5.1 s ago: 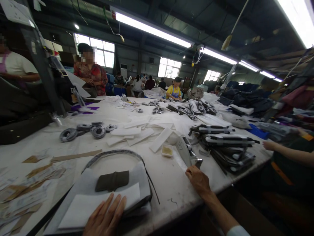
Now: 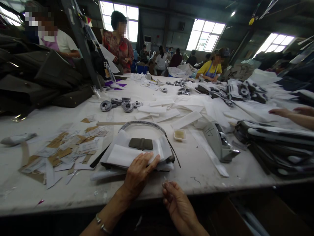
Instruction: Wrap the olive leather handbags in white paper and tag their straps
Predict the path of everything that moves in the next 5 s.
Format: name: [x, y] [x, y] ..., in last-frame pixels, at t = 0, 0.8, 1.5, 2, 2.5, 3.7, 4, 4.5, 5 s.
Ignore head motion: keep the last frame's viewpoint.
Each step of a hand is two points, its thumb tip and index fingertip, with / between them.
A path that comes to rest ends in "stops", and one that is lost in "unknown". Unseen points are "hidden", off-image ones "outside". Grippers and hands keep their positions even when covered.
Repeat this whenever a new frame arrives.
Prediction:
white tissue paper strip: [164, 185] [157, 197] [158, 196] [162, 150] [161, 155] [161, 158] [160, 157] [159, 160] [159, 162]
left hand: [149, 165]/[158, 157] [152, 172]/[162, 165] [153, 173]/[162, 166] [156, 175]/[163, 170] [157, 175]/[163, 172] [157, 175]/[162, 172] [157, 174]/[162, 173] [156, 177]/[161, 176] [154, 178]/[160, 178]
right hand: [166, 183]/[170, 185] [155, 144]/[156, 144] [160, 161]/[153, 159] [164, 170]/[157, 162] [171, 178]/[166, 174] [168, 179]/[160, 183] [166, 170]/[163, 172] [167, 179]/[158, 181] [162, 184]/[160, 190]

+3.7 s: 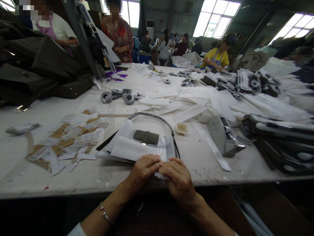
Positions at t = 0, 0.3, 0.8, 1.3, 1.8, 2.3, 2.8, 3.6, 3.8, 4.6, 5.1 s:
piece of clear tape: hidden hidden hidden hidden hidden hidden hidden [235, 136] [245, 137] [241, 152] [201, 152]
right hand: [168, 171]/[161, 175] [167, 163]/[164, 165] [168, 172]/[159, 174] [162, 176]/[160, 183] [161, 153]/[162, 157] [162, 153]/[164, 155] [177, 144]/[178, 142] [238, 133]/[238, 136] [249, 133]/[246, 137] [243, 150]/[246, 154] [203, 151]/[205, 155]

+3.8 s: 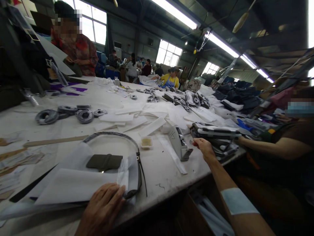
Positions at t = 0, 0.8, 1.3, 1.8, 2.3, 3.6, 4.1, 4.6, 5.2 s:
olive leather handbag in white wrapping: [94, 177] [94, 177] [95, 178] [93, 178] [95, 178] [95, 169] [94, 170] [100, 169] [99, 169]
white tissue paper strip: [123, 174] [123, 175] [120, 178] [121, 184] [120, 179] [120, 155] [120, 161] [124, 161] [124, 160]
piece of clear tape: [191, 142] [191, 155] [160, 164] [119, 181] hidden hidden hidden hidden hidden
left hand: [121, 200]/[125, 189] [120, 198]/[126, 189] [121, 199]/[125, 190] [121, 198]/[124, 189] [121, 198]/[125, 189] [61, 203]/[76, 186] [67, 206]/[78, 191] [87, 165]/[82, 164] [80, 168]/[83, 157]
right hand: [193, 139]/[192, 142] [191, 153]/[194, 156] [160, 164]/[163, 167] [123, 183]/[122, 178] [122, 165]/[119, 156] [117, 177]/[109, 170] [90, 200]/[83, 185] [96, 190]/[83, 184] [93, 191]/[83, 183]

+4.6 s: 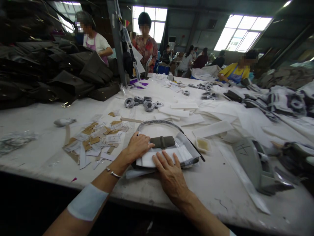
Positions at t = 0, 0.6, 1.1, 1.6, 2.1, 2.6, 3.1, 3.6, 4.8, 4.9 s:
olive leather handbag in white wrapping: [163, 151] [163, 151] [163, 152] [163, 151] [164, 151] [163, 149] [159, 155] hidden [152, 143] [151, 142]
white tissue paper strip: [184, 153] [184, 153] [184, 153] [183, 152] [185, 153] [185, 150] [181, 159] hidden [168, 135] [167, 134]
white tissue paper strip: hidden hidden hidden hidden hidden hidden [239, 160] [232, 154] [198, 154] [181, 157]
left hand: [154, 144]/[150, 141] [150, 144]/[152, 137] [138, 169]/[152, 160] [143, 170]/[151, 162] [143, 167]/[152, 159] [142, 165]/[152, 154] [136, 173]/[143, 163] unknown
right hand: [161, 167]/[153, 157] [158, 166]/[152, 157] [159, 166]/[153, 158] [158, 165]/[153, 157] [152, 169]/[152, 156] [154, 159]/[153, 157] [205, 141]/[204, 136] [221, 153]/[218, 149] [200, 146]/[200, 149] [180, 149]/[182, 151]

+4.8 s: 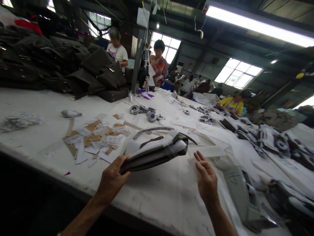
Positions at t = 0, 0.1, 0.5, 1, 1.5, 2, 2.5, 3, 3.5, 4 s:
olive leather handbag in white wrapping: [153, 153] [152, 152] [146, 146] [155, 150] [170, 169] [167, 173] [168, 171] [170, 169] [173, 170] [174, 169]
white tissue paper strip: [169, 148] [168, 147] [159, 139] [170, 146] [196, 177] [193, 186] [194, 184] [195, 181] [196, 178] [195, 176]
white tissue paper strip: [194, 172] [179, 171] [159, 171] [159, 182] [156, 201] [159, 203] [160, 175] [161, 152] [161, 159] [159, 162]
left hand: [125, 169]/[130, 155] [124, 169]/[128, 155] [124, 166]/[122, 153] [130, 168]/[131, 155] [147, 178]/[156, 171] [149, 187]/[158, 179] [151, 186]/[159, 177] [153, 179]/[161, 173] [149, 178]/[158, 169] [150, 178]/[159, 173]
right hand: [196, 164]/[196, 168] [177, 163]/[179, 166] [157, 181]/[156, 183] [158, 199]/[157, 179] [152, 230]/[149, 208] [169, 154]/[170, 158] unknown

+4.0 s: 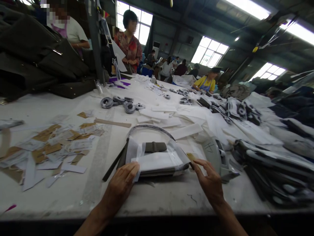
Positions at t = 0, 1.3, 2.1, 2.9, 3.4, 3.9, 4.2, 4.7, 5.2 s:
olive leather handbag in white wrapping: [155, 159] [156, 151] [155, 154] [154, 155] [154, 154] [150, 152] [152, 153] [155, 154] [156, 155]
white tissue paper strip: [176, 159] [178, 153] [174, 155] [174, 156] [174, 155] [174, 155] [174, 155] stops
white tissue paper strip: [139, 156] [142, 149] [140, 152] [139, 150] [141, 149] [141, 147] [142, 149] [140, 150] [140, 152]
left hand: [131, 175]/[140, 167] [133, 166]/[144, 154] [134, 170]/[144, 161] [130, 173]/[138, 155] [130, 174]/[139, 162] [134, 170]/[137, 160] unknown
right hand: [194, 167]/[193, 163] [147, 181]/[149, 186] [146, 173]/[144, 168] [144, 156]/[142, 157] [148, 153]/[145, 148] [137, 159]/[138, 157] [136, 164]/[141, 163] [142, 170]/[137, 170] [149, 212]/[141, 206]

